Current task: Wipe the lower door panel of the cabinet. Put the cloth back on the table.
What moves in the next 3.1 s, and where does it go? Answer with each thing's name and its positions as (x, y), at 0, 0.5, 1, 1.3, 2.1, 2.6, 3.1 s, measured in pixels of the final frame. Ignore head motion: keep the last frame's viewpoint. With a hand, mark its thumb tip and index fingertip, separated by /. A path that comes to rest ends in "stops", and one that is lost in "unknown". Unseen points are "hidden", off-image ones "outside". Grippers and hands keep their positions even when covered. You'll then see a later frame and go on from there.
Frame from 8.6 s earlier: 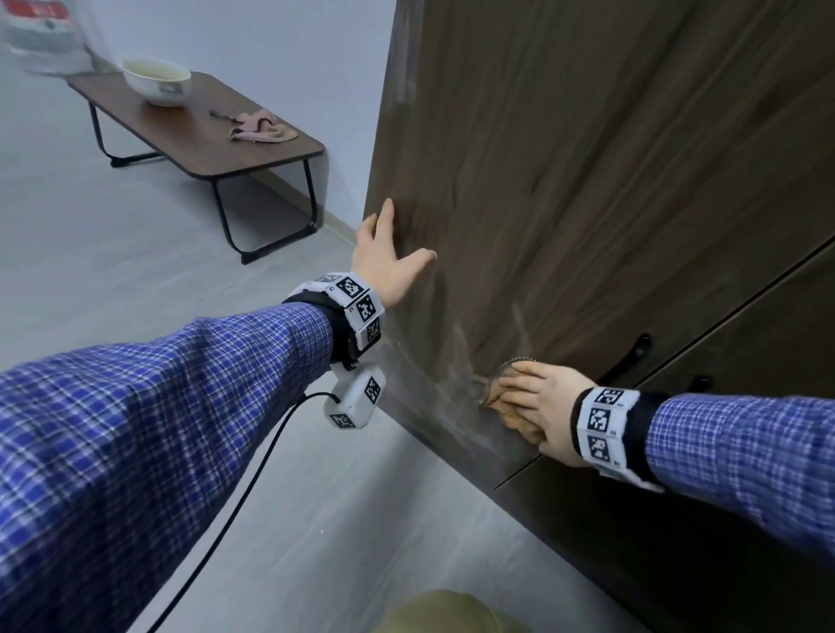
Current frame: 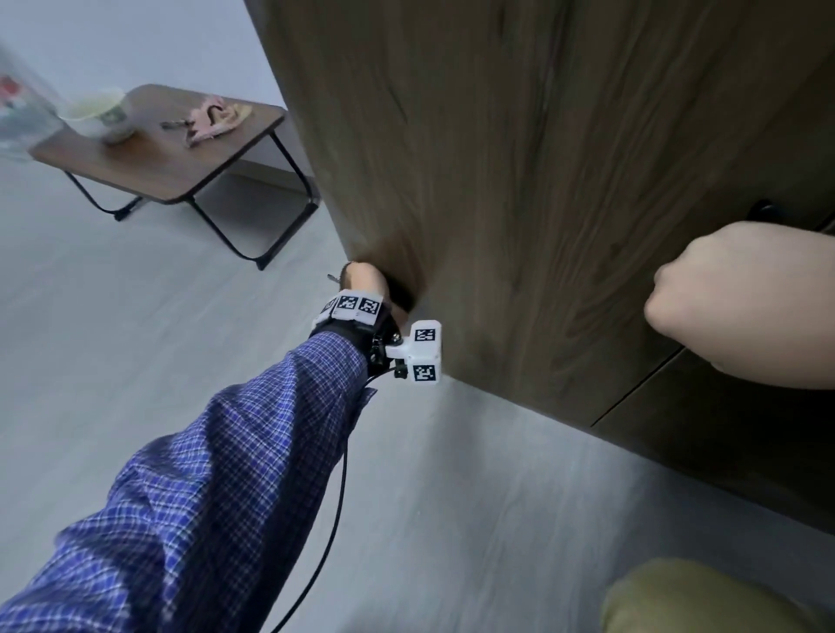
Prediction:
tan-brown cleaning cloth: hidden hidden (367, 299) (298, 287) hidden hidden outside

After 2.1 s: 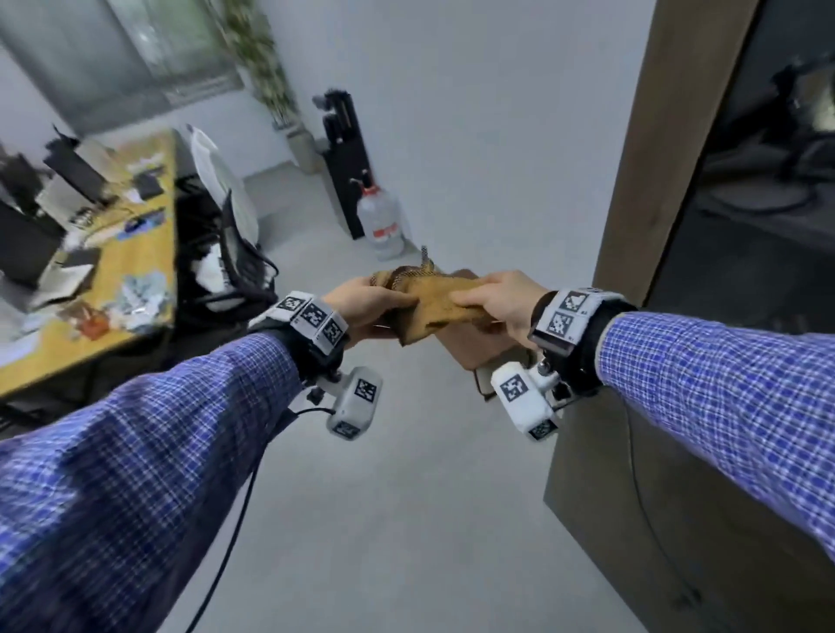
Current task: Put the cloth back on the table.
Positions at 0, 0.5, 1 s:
tan-brown cleaning cloth: (428, 301) (406, 222) (436, 237)
left hand: (415, 302)/(411, 291) (391, 219)/(393, 218) (426, 234)/(425, 235)
right hand: (448, 303)/(458, 303) (423, 223)/(436, 224) (446, 235)/(453, 229)

